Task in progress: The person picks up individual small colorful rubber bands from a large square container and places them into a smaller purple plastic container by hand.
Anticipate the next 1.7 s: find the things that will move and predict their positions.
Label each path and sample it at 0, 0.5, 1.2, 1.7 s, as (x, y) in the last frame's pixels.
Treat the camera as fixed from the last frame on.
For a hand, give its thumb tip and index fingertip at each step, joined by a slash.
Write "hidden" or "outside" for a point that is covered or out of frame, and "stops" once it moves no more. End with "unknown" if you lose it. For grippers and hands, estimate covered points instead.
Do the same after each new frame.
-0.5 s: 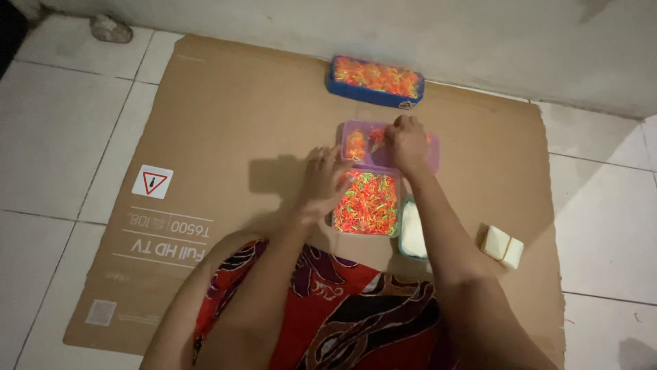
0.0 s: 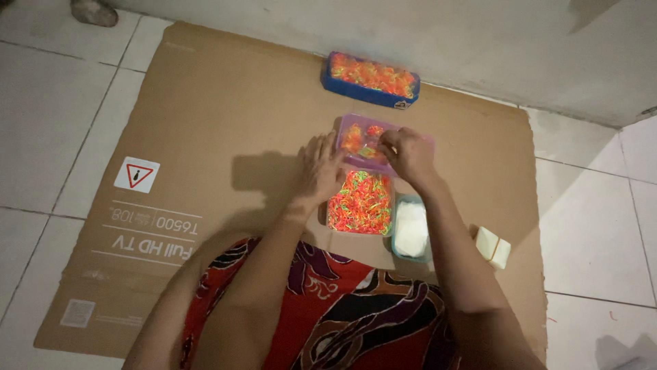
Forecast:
left hand: (344, 172)/(347, 151) (340, 174)/(343, 145) (341, 163)/(335, 137) (340, 170)/(341, 135)
right hand: (381, 149)/(384, 146) (367, 140)/(370, 140) (381, 135)/(377, 131) (373, 105)/(357, 122)

